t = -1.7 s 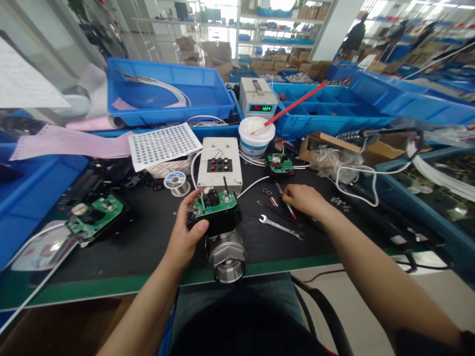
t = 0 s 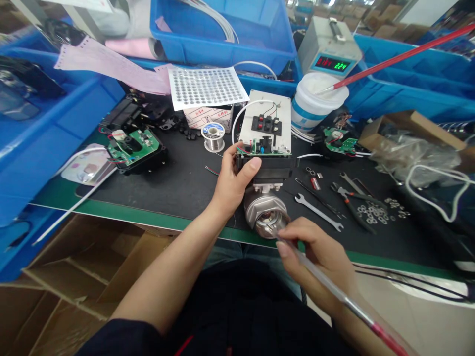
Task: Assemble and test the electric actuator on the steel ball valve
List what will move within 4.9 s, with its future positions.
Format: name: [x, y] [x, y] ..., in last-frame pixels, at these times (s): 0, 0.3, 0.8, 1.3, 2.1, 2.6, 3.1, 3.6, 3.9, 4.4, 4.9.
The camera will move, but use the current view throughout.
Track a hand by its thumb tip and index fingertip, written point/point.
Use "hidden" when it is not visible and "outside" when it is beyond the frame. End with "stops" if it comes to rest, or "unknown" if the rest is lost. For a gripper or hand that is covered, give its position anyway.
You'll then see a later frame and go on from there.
electric actuator with green circuit board on steel ball valve: [266, 176] [267, 176] [268, 175] [268, 175] [268, 176] [268, 177] [265, 179] [263, 179] [264, 178] [262, 186] [264, 187]
clear pen with red end: [345, 300] [371, 287] [347, 284] [344, 283] [348, 282] [380, 264] [332, 195] [328, 194] stops
left hand: [259, 158]/[244, 145] [259, 157]/[244, 144] [261, 156]/[246, 145] [262, 156]/[246, 145] [263, 155]/[246, 145] [262, 157]/[245, 145] [260, 170]/[240, 147] [257, 178]/[240, 149] [257, 145]/[256, 145] [266, 168]/[261, 162] [270, 165]/[257, 164]
right hand: [284, 242]/[280, 238] [290, 233]/[290, 234] [278, 227]/[280, 231] [278, 226]/[280, 232] [280, 227]/[281, 233] [306, 226]/[307, 229] [332, 176]/[312, 171] [289, 170]/[276, 131] [273, 183]/[278, 141] [267, 192]/[277, 143] [272, 192]/[281, 142]

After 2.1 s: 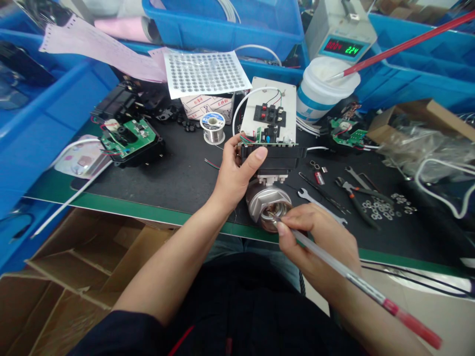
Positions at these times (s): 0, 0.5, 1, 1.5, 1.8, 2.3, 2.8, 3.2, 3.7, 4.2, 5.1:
electric actuator with green circuit board on steel ball valve: [271, 169] [271, 170] [268, 172] [266, 173] [268, 171] [265, 180] [267, 181] [270, 179] [274, 177] stops
clear pen with red end: [356, 281] [392, 264] [336, 190] [332, 189] stops
left hand: [266, 146]/[248, 136] [265, 148]/[247, 136] [263, 163]/[242, 138] [260, 170]/[241, 140] [261, 135]/[259, 135] [269, 160]/[264, 154] [274, 157]/[260, 157] [276, 156]/[259, 157] [281, 154]/[266, 158] stops
right hand: [283, 223]/[284, 229] [311, 222]/[313, 225] [338, 170]/[317, 165] [296, 162]/[280, 120] [277, 176]/[282, 132] [271, 186]/[282, 133] [276, 186]/[286, 132] [282, 183]/[288, 131] [286, 178]/[290, 130] [289, 177]/[291, 130] [291, 179]/[290, 130]

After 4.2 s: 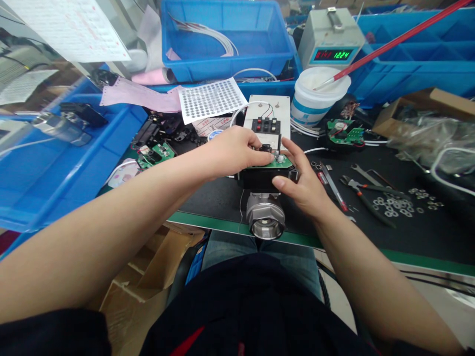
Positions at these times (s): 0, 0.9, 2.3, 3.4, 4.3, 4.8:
electric actuator with green circuit board on steel ball valve: [265, 179] [265, 179] [264, 178] [264, 179] [257, 188] [251, 198]
left hand: [271, 159]/[258, 164] [271, 158]/[257, 163] [269, 157]/[259, 162] [267, 157]/[256, 163] [242, 193]/[220, 171] [250, 233]/[217, 169]
right hand: [271, 178]/[278, 138] [272, 179]/[278, 139] [271, 177]/[277, 139] [271, 179]/[277, 140] [251, 209]/[283, 158] [292, 95]/[283, 99]

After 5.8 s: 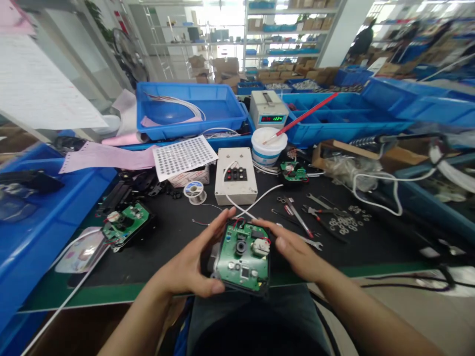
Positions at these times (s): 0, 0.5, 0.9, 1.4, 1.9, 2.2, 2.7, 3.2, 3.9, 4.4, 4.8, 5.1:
electric actuator with green circuit board on steel ball valve: [243, 258] [232, 281] [245, 253] [242, 257] [250, 257] [248, 257] [246, 257] [243, 255] [244, 252] [251, 245] stops
black cable tie: [286, 220] [286, 220] [288, 220] [290, 220] [267, 288] [265, 290] [268, 295] [289, 219] [302, 226] [302, 226] [302, 226] hidden
cutting pliers with black and orange handles: [321, 217] [321, 217] [321, 217] [321, 217] [321, 217] [321, 217] [321, 217] [321, 217] [324, 215] [364, 201] [409, 261] [327, 265]
left hand: [226, 294]/[227, 213] [242, 309]/[192, 252] [251, 280]/[221, 224] [250, 298]/[217, 225] [256, 326]/[243, 287] [244, 308]/[245, 304] [255, 319]/[201, 241] [253, 287]/[216, 231] [253, 269]/[208, 235] [262, 263]/[221, 224] stops
right hand: [273, 236]/[254, 218] [278, 293]/[268, 250] [296, 229]/[295, 230] [303, 223]/[307, 228] [289, 280]/[290, 292] [281, 284]/[284, 293] [293, 281]/[289, 284] [300, 223]/[300, 221] [340, 233]/[337, 218] [364, 213]/[352, 196] [365, 307]/[342, 270] [358, 310]/[313, 272]

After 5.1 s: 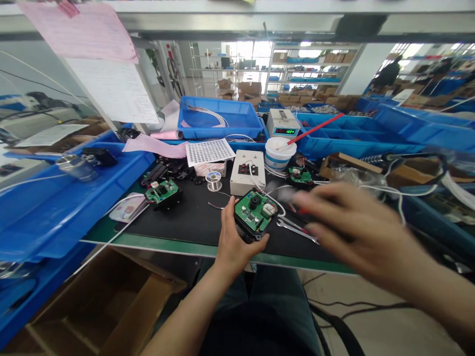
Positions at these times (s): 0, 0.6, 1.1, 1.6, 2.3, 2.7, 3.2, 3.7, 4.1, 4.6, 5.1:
cutting pliers with black and orange handles: [307, 213] [301, 219] [301, 219] [288, 209] [315, 226] [311, 217] [307, 217] [313, 206] [313, 213] [305, 209] [311, 215]
right hand: [316, 222]/[293, 203] [309, 231]/[289, 208] [287, 226]/[288, 212] [276, 219]/[273, 203] [309, 231]/[308, 217] [307, 222]/[300, 203] [306, 224]/[296, 205] [317, 205]/[296, 198] [313, 214]/[293, 204] [309, 211]/[293, 198] [312, 217]/[297, 201]

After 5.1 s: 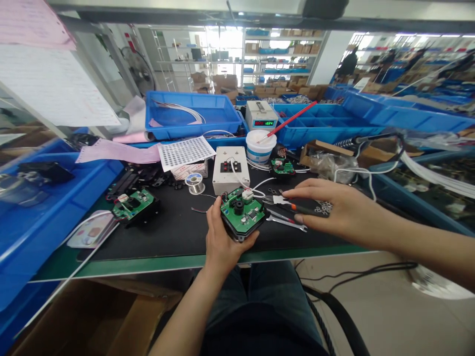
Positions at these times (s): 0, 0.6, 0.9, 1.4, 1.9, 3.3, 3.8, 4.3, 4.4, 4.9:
electric actuator with green circuit board on steel ball valve: [243, 215] [238, 209] [233, 220] [239, 221] [234, 218] stops
cutting pliers with black and orange handles: [296, 206] [286, 223] [286, 223] [286, 223] [286, 223] hidden hidden hidden hidden hidden
left hand: [253, 230]/[220, 197] [248, 220]/[214, 194] [240, 228]/[205, 204] [249, 237]/[205, 208] [243, 236]/[202, 205] stops
right hand: [297, 211]/[282, 195] [299, 184]/[293, 182] [287, 172]/[282, 171] [222, 152]/[224, 148] [222, 148]/[224, 151] stops

